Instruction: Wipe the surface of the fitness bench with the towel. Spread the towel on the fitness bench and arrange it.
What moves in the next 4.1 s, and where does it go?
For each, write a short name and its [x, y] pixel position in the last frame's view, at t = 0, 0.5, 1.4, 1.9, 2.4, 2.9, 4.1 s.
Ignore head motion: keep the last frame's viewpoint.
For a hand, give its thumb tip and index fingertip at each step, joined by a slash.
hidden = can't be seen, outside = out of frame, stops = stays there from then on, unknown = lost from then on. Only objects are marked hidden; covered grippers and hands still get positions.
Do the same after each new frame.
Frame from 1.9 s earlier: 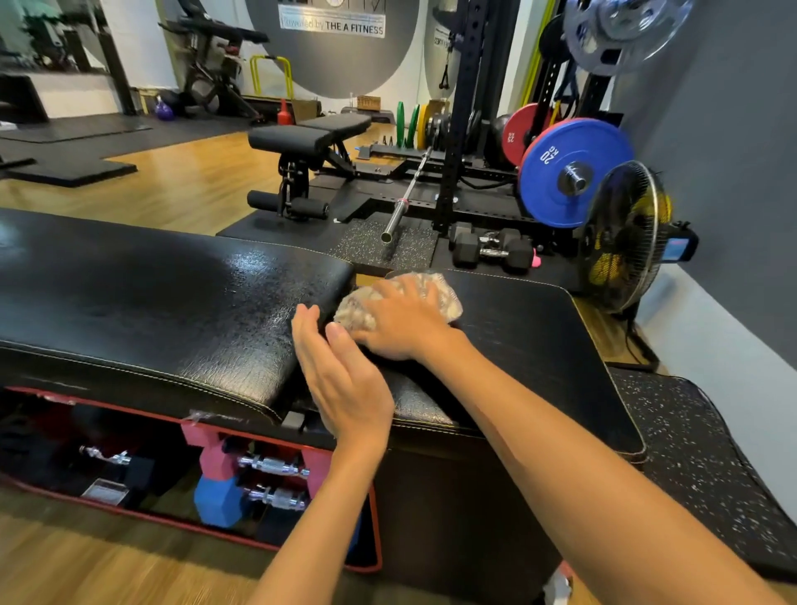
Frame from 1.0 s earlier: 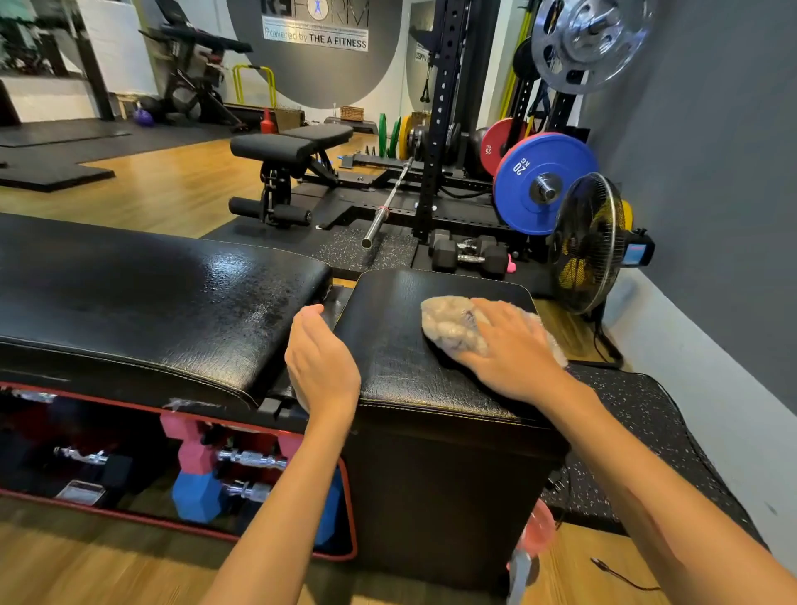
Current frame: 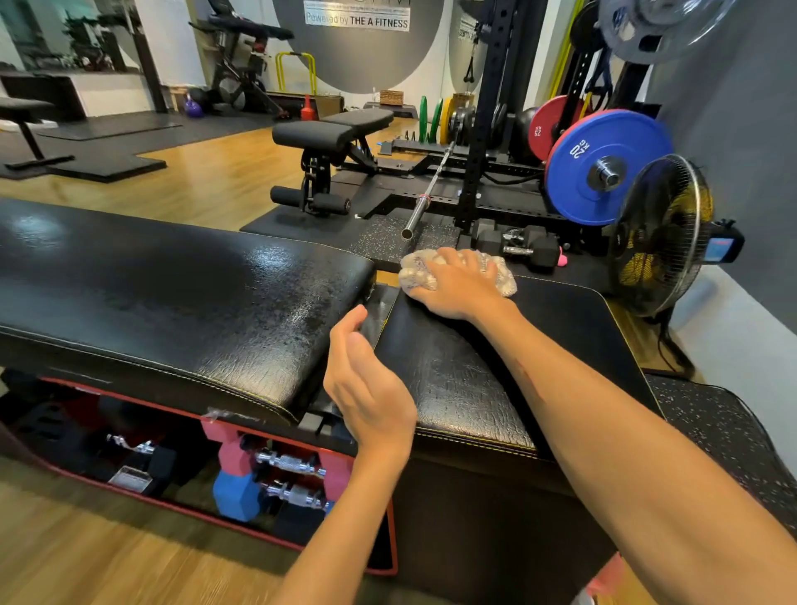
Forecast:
beige diamond-patterned towel: [457, 271] [434, 328] [604, 350] [552, 365] [438, 357] [440, 355] [491, 321]
left hand: [346, 338]/[364, 309] [345, 336]/[358, 311] [531, 390]/[506, 337] [336, 352]/[357, 325] [285, 373]/[317, 335] [344, 352]/[361, 335] [384, 239]/[405, 224]
right hand: [405, 286]/[424, 262] [384, 360]/[388, 313] [558, 362]/[582, 322] [481, 390]/[498, 325] [367, 396]/[384, 344] [371, 383]/[392, 338] [612, 197]/[601, 221]

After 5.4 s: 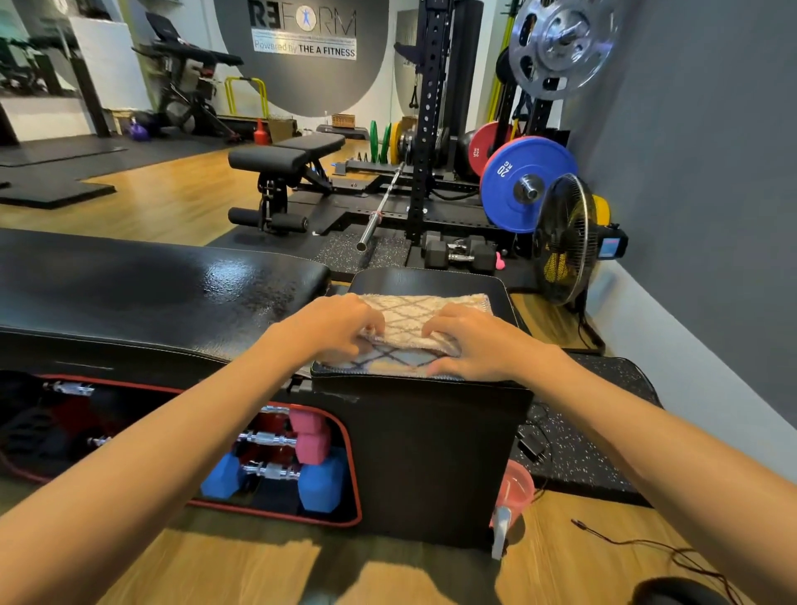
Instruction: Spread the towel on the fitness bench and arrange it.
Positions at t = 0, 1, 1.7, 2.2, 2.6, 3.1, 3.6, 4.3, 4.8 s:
beige diamond-patterned towel: [411, 327] [405, 331] [414, 321] [427, 190] [421, 297] [422, 330] [422, 318] [414, 299] [411, 292]
left hand: [369, 342]/[384, 329] [344, 295]/[370, 289] [355, 286]/[363, 280] [343, 164]/[348, 150] [334, 323]/[338, 329] [370, 281]/[364, 293] [409, 306]/[406, 287] [408, 282]/[403, 267] [404, 269]/[403, 258]
right hand: [424, 369]/[423, 334] [436, 329]/[438, 337] [485, 293]/[478, 295] [482, 157]/[480, 149] [477, 327]/[493, 328] [491, 292]/[464, 287] [419, 305]/[435, 288] [417, 282]/[430, 269] [416, 269]/[429, 261]

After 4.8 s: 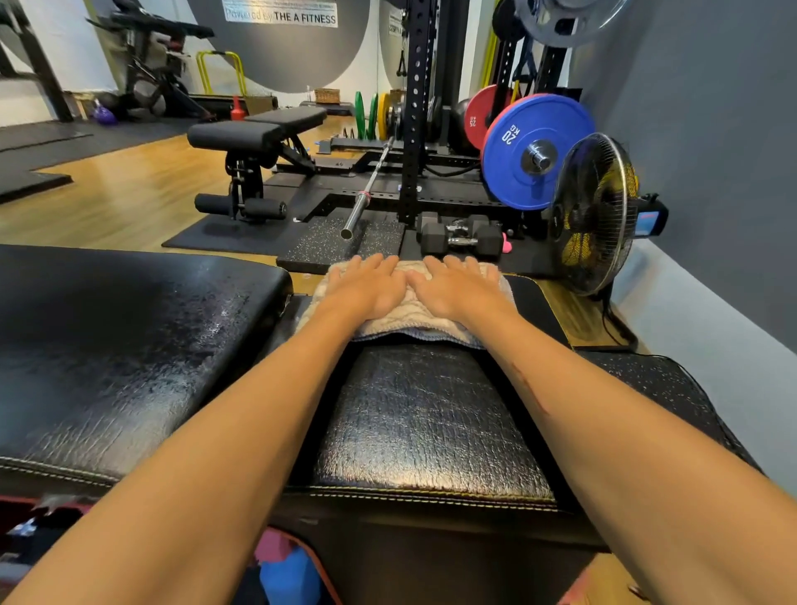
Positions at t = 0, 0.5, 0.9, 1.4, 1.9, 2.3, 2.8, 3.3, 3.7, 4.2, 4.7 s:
beige diamond-patterned towel: [406, 302] [401, 302] [386, 322] [378, 364] [426, 388] [474, 383] [472, 340] [459, 318] [453, 302] [393, 308] [383, 379]
left hand: [394, 270]/[393, 253] [390, 271]/[385, 256] [373, 299]/[367, 275] [364, 347]/[351, 315] [414, 369]/[400, 323] [468, 362]/[452, 318] [462, 322]/[452, 290] [451, 293]/[443, 268] [441, 274]/[435, 255] [374, 277]/[370, 262] [358, 362]/[350, 322]
right hand: [412, 270]/[429, 256] [403, 274]/[423, 257] [382, 305]/[403, 277] [377, 354]/[395, 311] [435, 375]/[446, 328] [492, 367]/[500, 324] [483, 327]/[496, 296] [470, 296]/[485, 273] [460, 278]/[473, 262] [389, 284]/[411, 260] [379, 367]/[400, 320]

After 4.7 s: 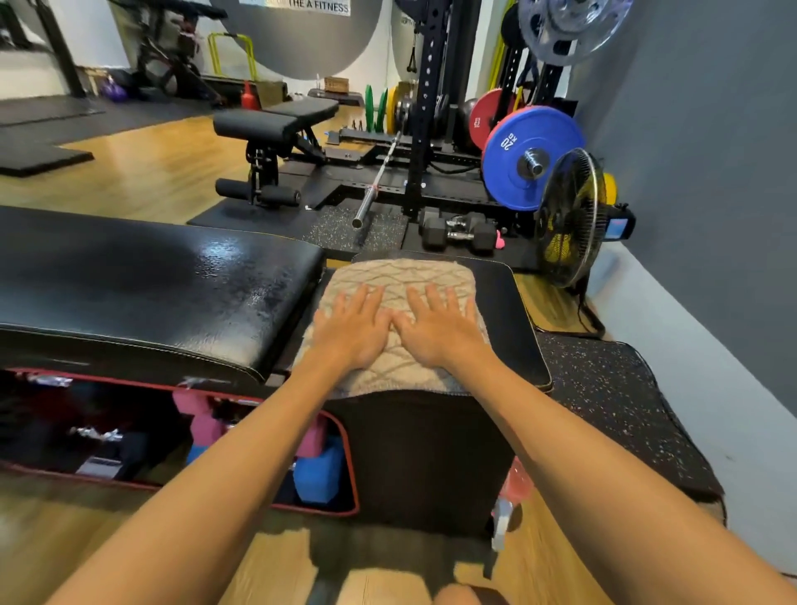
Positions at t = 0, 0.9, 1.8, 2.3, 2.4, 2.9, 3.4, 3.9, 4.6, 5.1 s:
beige diamond-patterned towel: [397, 322] [402, 297] [425, 325] [423, 311] [421, 306] [419, 281] [436, 281] [463, 296] [406, 314] [411, 317]
left hand: [382, 309]/[376, 284] [311, 321]/[337, 304] [397, 270]/[381, 244] [412, 298]/[400, 275] [411, 294]/[399, 271] [410, 266]/[399, 249] [432, 262]/[420, 244] [460, 284]/[447, 262] [391, 302]/[386, 277] [354, 397]/[360, 319]
right hand: [397, 310]/[411, 284] [492, 324]/[477, 308] [440, 284]/[470, 249] [419, 302]/[433, 279] [417, 298]/[431, 276] [416, 269]/[428, 253] [441, 266]/[450, 252] [469, 292]/[478, 272] [403, 308]/[419, 282] [468, 406]/[454, 325]

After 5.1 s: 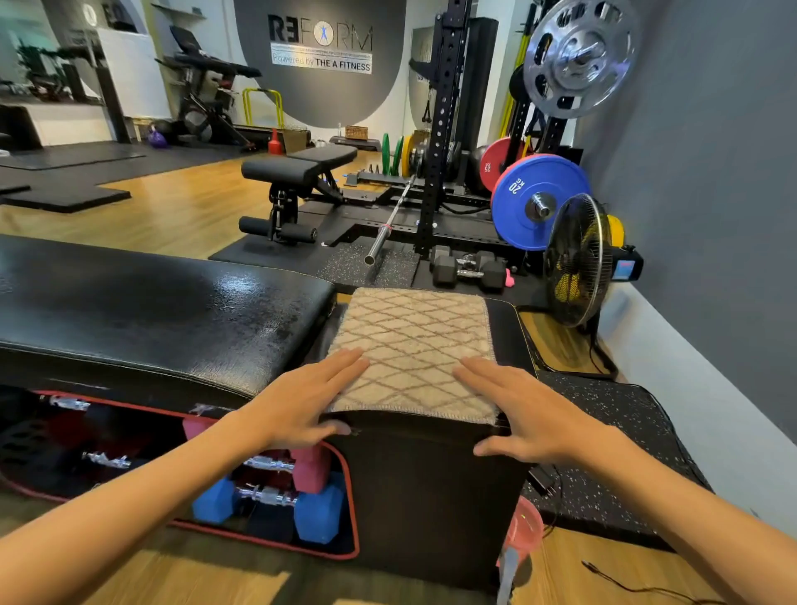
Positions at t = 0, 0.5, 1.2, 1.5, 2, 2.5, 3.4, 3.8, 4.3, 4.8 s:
beige diamond-patterned towel: [413, 353] [423, 362] [426, 353] [396, 309] [401, 242] [382, 299] [367, 256] [364, 341] [360, 331] [362, 326]
left hand: [356, 431]/[365, 354] [359, 384]/[363, 368] [319, 366]/[330, 355] [274, 310]/[279, 324] [211, 173]/[226, 166] [214, 271]/[216, 276] [196, 223]/[200, 227] [177, 349]/[167, 362] [214, 281]/[213, 304] [234, 287]/[206, 287]
right hand: [468, 443]/[455, 362] [505, 344]/[497, 366] [489, 251]/[489, 273] [541, 183]/[537, 210] [577, 135]/[560, 166] [541, 259]/[538, 278] [537, 239]/[519, 244] [529, 364]/[525, 383] [508, 283]/[520, 306] [484, 291]/[510, 292]

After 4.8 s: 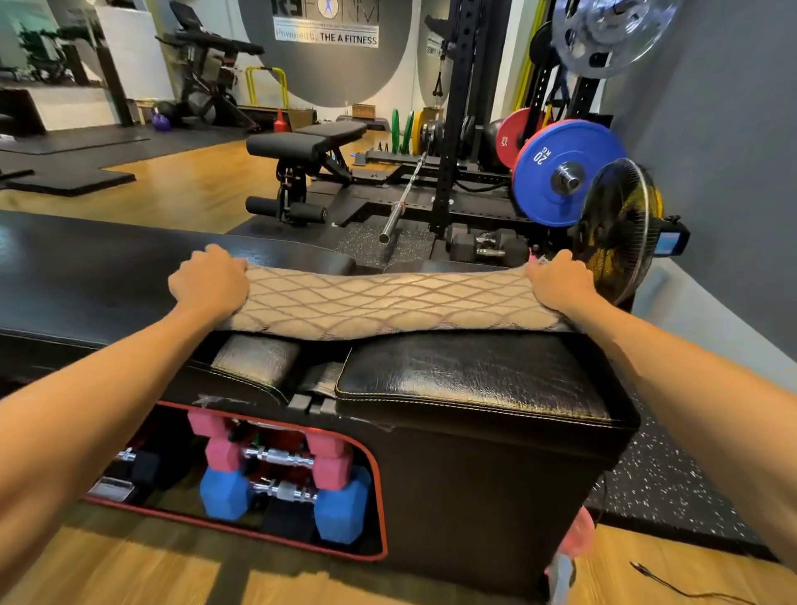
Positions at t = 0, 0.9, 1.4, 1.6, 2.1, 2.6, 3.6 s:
beige diamond-patterned towel: [389, 303] [397, 303] [488, 281] [456, 280] [490, 296] [510, 298] [517, 313]
left hand: [239, 258]/[207, 259] [260, 299]/[240, 295] [503, 205]/[483, 206] [565, 221]/[540, 244] [421, 287]/[396, 296] [458, 248]/[439, 245] [529, 275]/[513, 260]
right hand: [530, 261]/[559, 263] [538, 262]/[540, 270] [526, 237]/[515, 249] [556, 214]/[518, 239] [554, 294]/[551, 291] [548, 287]/[542, 283] [501, 288]/[490, 295]

